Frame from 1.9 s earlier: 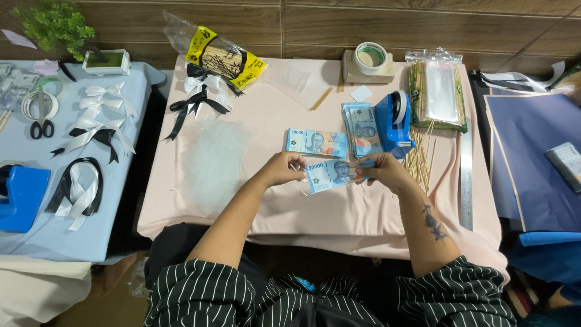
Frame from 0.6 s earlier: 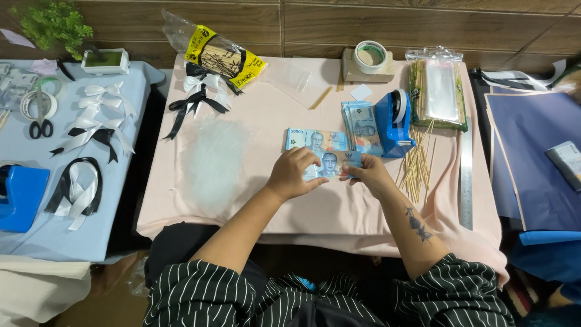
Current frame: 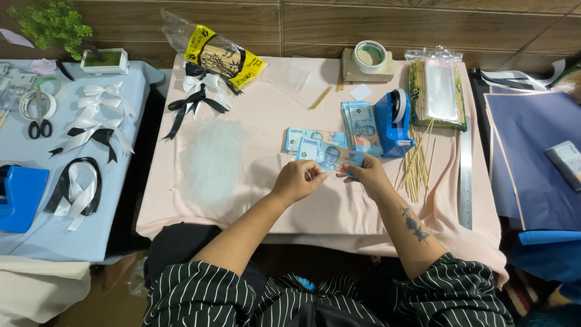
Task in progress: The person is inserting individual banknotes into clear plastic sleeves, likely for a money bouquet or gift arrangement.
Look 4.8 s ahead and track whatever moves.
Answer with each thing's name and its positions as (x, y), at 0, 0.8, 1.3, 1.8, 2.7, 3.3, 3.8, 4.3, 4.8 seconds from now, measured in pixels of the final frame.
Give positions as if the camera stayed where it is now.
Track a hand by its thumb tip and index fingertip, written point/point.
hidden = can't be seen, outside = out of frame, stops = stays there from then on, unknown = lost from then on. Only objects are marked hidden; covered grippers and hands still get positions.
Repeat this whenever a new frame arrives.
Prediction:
blue 50000 banknote: (330, 157) (322, 162) (321, 164) (323, 166) (324, 166) (327, 171) (328, 173) (328, 171) (322, 165)
clear plastic sleeve: (313, 155) (311, 159) (314, 161) (318, 163) (317, 162) (323, 167) (325, 170) (325, 168) (320, 164)
left hand: (324, 175)/(320, 176) (315, 162)/(292, 145) (319, 166)/(298, 139) (325, 170)/(306, 138) (319, 165)/(294, 139) (324, 170)/(311, 142) (325, 170)/(311, 148) (328, 172)/(316, 158) (331, 173)/(320, 164)
right hand: (342, 164)/(343, 160) (334, 171)/(336, 164) (327, 170)/(330, 165) (326, 173)/(327, 170) (332, 173)/(329, 169) (334, 168)/(338, 168) (329, 171)/(331, 170) stops

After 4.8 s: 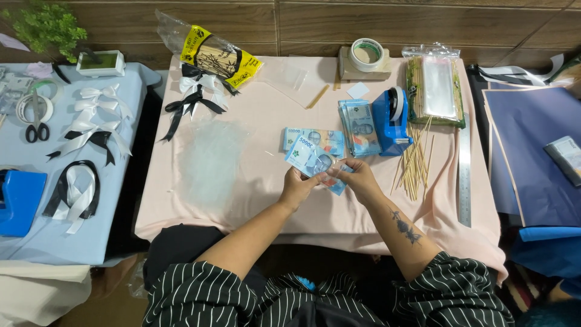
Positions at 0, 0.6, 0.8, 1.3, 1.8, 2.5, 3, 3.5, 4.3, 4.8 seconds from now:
blue 50000 banknote: (319, 164) (312, 160) (310, 158) (323, 154) (328, 163) (330, 157) (321, 178) (320, 180) (315, 185) (315, 187)
clear plastic sleeve: (317, 163) (312, 160) (310, 158) (323, 154) (328, 163) (330, 157) (321, 178) (320, 180) (315, 185) (315, 187)
left hand: (329, 172)/(317, 164) (323, 168)/(314, 163) (326, 170)/(317, 166) (298, 148)/(295, 143) (295, 153)/(297, 153) (291, 159)/(296, 156) (297, 195)/(301, 195) (295, 200)/(300, 198) (310, 192)/(313, 175) (311, 193)/(316, 175)
right hand: (323, 172)/(327, 167) (327, 168)/(332, 166) (327, 170)/(331, 165) (340, 161)/(342, 156) (351, 168)/(357, 165) (374, 144)/(359, 150) (322, 181)/(323, 163) (313, 200)/(316, 178) (320, 190)/(327, 169) (318, 199)/(328, 168)

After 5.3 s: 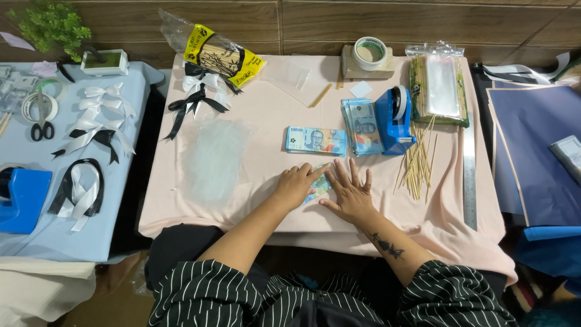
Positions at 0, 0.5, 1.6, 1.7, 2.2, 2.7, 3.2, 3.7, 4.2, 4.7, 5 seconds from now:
blue 50000 banknote: (318, 187) (317, 187) (324, 179) (326, 173) (345, 133) (364, 127) stops
clear plastic sleeve: (318, 187) (317, 187) (324, 179) (326, 173) (345, 133) (364, 127) stops
clear plastic sleeve: hidden hidden hidden hidden hidden hidden (224, 139) (219, 147) (314, 175) (324, 186) (324, 184)
left hand: (314, 190)/(323, 165) (313, 191)/(319, 173) (312, 186)/(323, 168) (310, 181)/(315, 167) (302, 155)/(292, 139) (258, 167)/(259, 161) (226, 161)/(227, 155) (233, 158)/(233, 155) (298, 180)/(306, 177) (318, 179)/(318, 176) (325, 183)/(325, 179)
right hand: (317, 203)/(326, 170) (320, 207)/(324, 172) (342, 179)/(340, 176) (346, 175)/(346, 172) (365, 160)/(361, 151) (362, 161)/(374, 142) (358, 166)/(362, 148) (354, 167)/(355, 156) (332, 173)/(333, 154) (334, 177)/(332, 166) (324, 184)/(328, 176)

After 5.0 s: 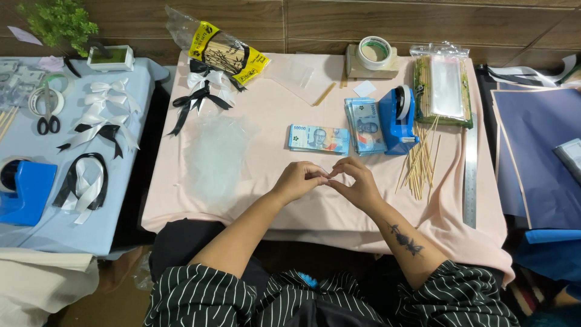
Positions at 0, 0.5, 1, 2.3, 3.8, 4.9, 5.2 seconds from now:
blue 50000 banknote: (320, 138) (320, 138) (320, 138) (320, 138) (323, 153) (360, 190) (358, 178)
clear plastic sleeve: (327, 182) (335, 189) (336, 193) (325, 182) (318, 180) (314, 187) (313, 187)
left hand: (327, 181)/(328, 177) (332, 193)/(332, 177) (339, 203)/(338, 174) (296, 182)/(294, 180) (308, 169)/(306, 169) stops
right hand: (327, 182)/(331, 174) (348, 181)/(343, 185) (337, 208)/(339, 193) (357, 177)/(357, 178) (332, 177)/(335, 163) (376, 184)/(377, 175) (373, 178)/(375, 167)

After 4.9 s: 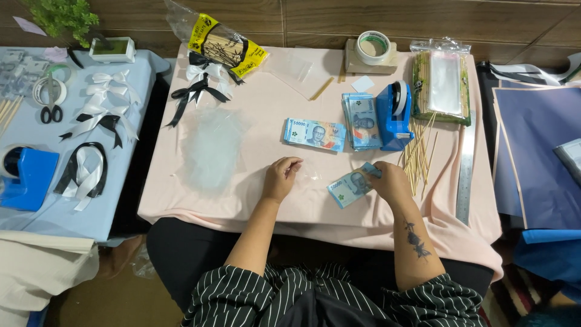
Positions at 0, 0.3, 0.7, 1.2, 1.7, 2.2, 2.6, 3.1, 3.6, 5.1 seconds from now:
blue 50000 banknote: (354, 184) (352, 173) (341, 166) (337, 171) (336, 176) (340, 169) (339, 166) (336, 172) (337, 181) (328, 181)
clear plastic sleeve: (307, 181) (306, 180) (307, 180) (304, 181) (302, 181) (304, 180) (304, 181) (302, 181) (294, 186) (290, 185)
left hand: (302, 164)/(302, 162) (301, 164)/(302, 163) (304, 167)/(303, 163) (303, 165)/(299, 164) (304, 166)/(300, 166) (302, 173)/(301, 168) (305, 172)/(298, 166) (308, 173)/(300, 163) (311, 180)/(309, 171) (305, 182)/(308, 181)
right hand: (370, 179)/(371, 170) (365, 173)/(369, 162) (353, 169)/(353, 162) (345, 175)/(346, 167) (348, 178)/(347, 171) (349, 172)/(350, 166) (349, 170)/(350, 163) (346, 175)/(346, 168) (351, 181)/(350, 174) (340, 181)/(339, 174)

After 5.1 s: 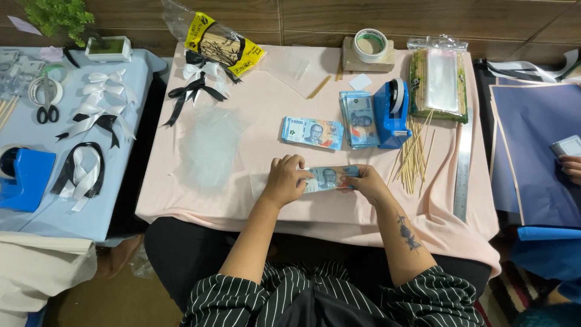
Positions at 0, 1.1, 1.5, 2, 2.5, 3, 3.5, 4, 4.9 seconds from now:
blue 50000 banknote: (327, 179) (333, 163) (327, 167) (326, 168) (322, 170) (323, 169) (321, 169) stops
clear plastic sleeve: (289, 183) (310, 159) (311, 162) (310, 163) (311, 166) (311, 165) (313, 166) stops
left hand: (304, 180)/(307, 179) (309, 174)/(309, 169) (306, 172)/(281, 147) (309, 172)/(280, 148) (301, 173)/(281, 151) (304, 173)/(282, 150) (309, 173)/(287, 150) (320, 179)/(306, 164) (317, 176)/(311, 173)
right hand: (339, 179)/(338, 172) (341, 168)/(342, 163) (336, 172)/(337, 167) (332, 172)/(334, 166) (330, 176)/(332, 169) (332, 176)/(333, 168) (329, 173)/(332, 166) (328, 173)/(330, 165) (331, 174)/(334, 160)

